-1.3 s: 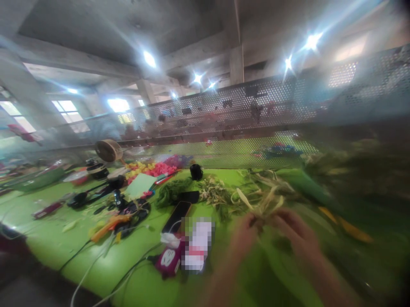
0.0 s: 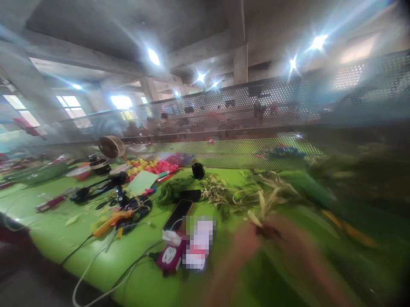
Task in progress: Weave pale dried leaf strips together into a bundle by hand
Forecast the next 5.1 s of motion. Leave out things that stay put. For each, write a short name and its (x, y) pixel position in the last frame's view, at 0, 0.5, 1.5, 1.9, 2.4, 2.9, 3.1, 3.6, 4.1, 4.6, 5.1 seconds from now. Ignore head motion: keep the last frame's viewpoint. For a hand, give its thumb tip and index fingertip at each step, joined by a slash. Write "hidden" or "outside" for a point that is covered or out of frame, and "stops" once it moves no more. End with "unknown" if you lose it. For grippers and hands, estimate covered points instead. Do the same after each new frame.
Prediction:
left hand: (261, 234)/(270, 235) (270, 237)/(273, 242) (268, 239)/(265, 243) (267, 244)/(267, 244) (269, 247)/(268, 250) (271, 247)/(270, 250) (270, 245)/(270, 247) (268, 245)/(271, 247) (273, 244)/(273, 245) stops
right hand: (266, 229)/(261, 228) (268, 225)/(270, 225) (272, 225)/(275, 234) (271, 229)/(272, 237) (273, 229)/(274, 235) (271, 229)/(273, 234) (272, 229)/(270, 231) (270, 230)/(276, 239) (270, 228)/(267, 228) (271, 227)/(269, 222) (271, 230)/(265, 229)

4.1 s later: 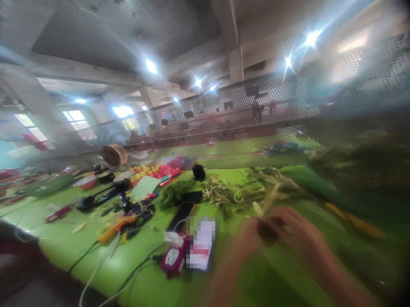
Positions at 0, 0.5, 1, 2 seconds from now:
left hand: (275, 240)/(275, 241) (273, 239)/(273, 241) (273, 238)/(274, 240) (271, 226)/(273, 229)
right hand: (270, 223)/(268, 223) (272, 222)/(269, 218) (271, 225)/(265, 224) (270, 226)/(260, 218)

